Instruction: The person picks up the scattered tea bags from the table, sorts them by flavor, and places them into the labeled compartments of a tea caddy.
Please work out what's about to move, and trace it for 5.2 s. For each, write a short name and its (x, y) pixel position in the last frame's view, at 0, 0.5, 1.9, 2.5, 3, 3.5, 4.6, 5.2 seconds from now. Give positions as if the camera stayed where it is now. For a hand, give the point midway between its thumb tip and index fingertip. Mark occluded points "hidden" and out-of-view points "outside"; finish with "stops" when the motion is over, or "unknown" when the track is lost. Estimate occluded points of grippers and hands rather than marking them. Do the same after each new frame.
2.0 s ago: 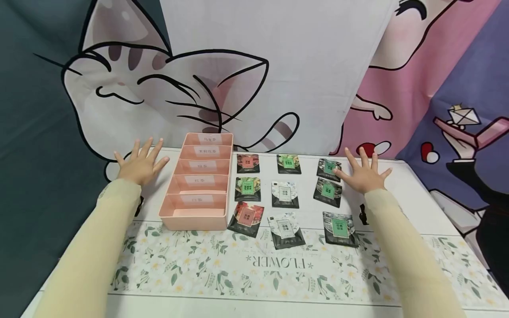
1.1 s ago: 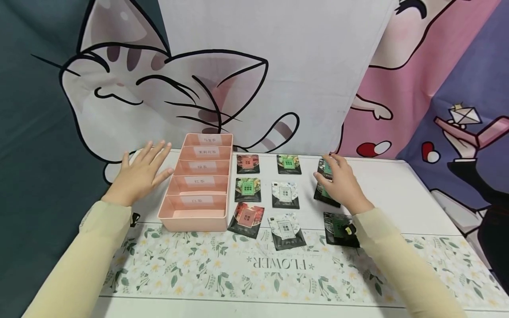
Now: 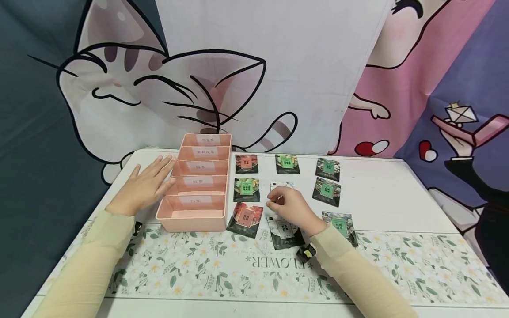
red tea bag: (245, 220) (244, 219) (242, 216) (244, 210) (249, 194) (246, 175) (210, 167) (204, 179)
right hand: (266, 203) (261, 210) (253, 203) (254, 199) (261, 183) (260, 166) (225, 160) (215, 170)

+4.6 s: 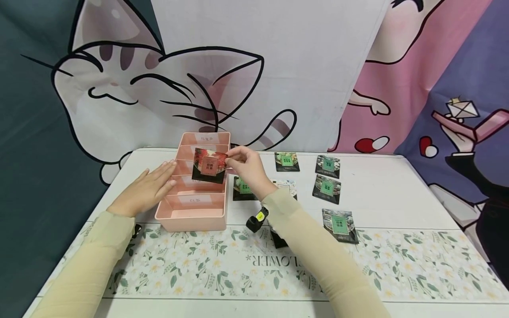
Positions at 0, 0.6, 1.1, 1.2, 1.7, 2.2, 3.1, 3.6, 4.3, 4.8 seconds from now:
red tea bag: (209, 166) (203, 178) (200, 183) stops
right hand: (224, 159) (214, 169) (208, 173) (209, 173) (211, 171) (220, 168) (254, 173) (254, 176) (249, 179) (249, 179)

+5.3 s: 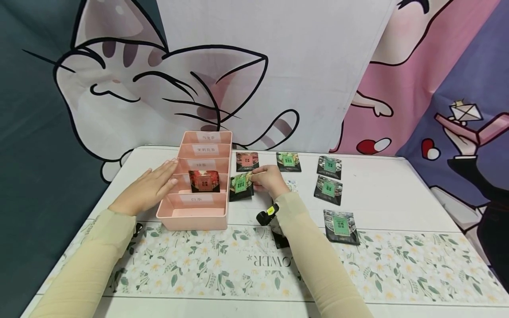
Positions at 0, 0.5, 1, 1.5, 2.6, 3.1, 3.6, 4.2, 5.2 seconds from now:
yellow-green tea bag: (242, 185) (245, 179) (248, 160) (241, 140) (220, 129) (221, 128) (216, 134) (214, 139) (214, 139)
right hand: (249, 176) (253, 170) (257, 152) (251, 133) (232, 126) (232, 127) (227, 134) (230, 137) (256, 159)

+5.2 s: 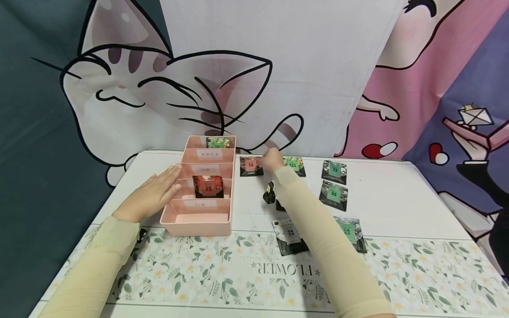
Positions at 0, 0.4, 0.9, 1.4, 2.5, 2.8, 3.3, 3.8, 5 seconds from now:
red tea bag: (251, 166) (251, 166) (251, 167) (248, 167) (248, 165) (249, 166) (251, 165) (254, 157) (225, 163)
right hand: (260, 163) (258, 167) (257, 165) (253, 165) (255, 162) (256, 162) (259, 163) (264, 156) (240, 163)

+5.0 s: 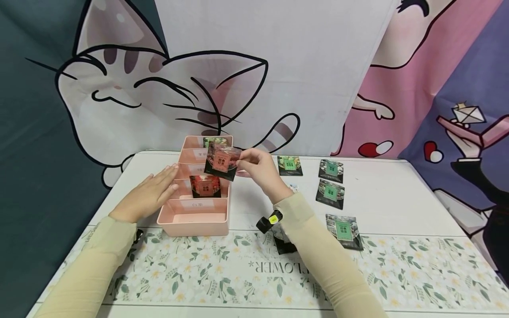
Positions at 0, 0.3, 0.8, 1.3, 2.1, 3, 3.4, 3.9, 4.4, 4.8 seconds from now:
red tea bag: (222, 163) (213, 169) (208, 181) (206, 185) (213, 188) stops
white tea bag: (293, 190) (293, 190) (293, 190) (293, 190) (293, 190) (293, 190) (293, 190) (285, 197) stops
right hand: (236, 162) (227, 168) (221, 178) (215, 183) (232, 178) (277, 174) (290, 176) (298, 184) (300, 190) (300, 184)

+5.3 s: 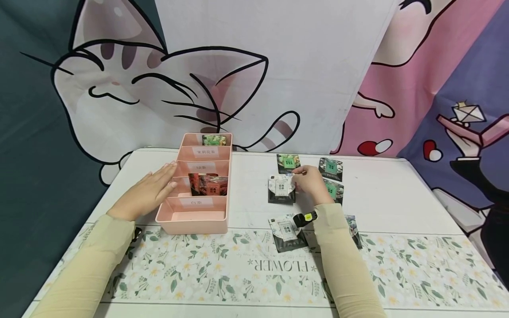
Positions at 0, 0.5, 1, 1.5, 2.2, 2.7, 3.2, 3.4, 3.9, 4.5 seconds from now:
white tea bag: (282, 189) (277, 186) (271, 178) (263, 174) (229, 173) (208, 187) (209, 197) (209, 201) (210, 209) (210, 209)
right hand: (293, 176) (288, 173) (285, 167) (278, 162) (247, 162) (225, 173) (221, 185) (221, 188) (222, 190) (242, 193)

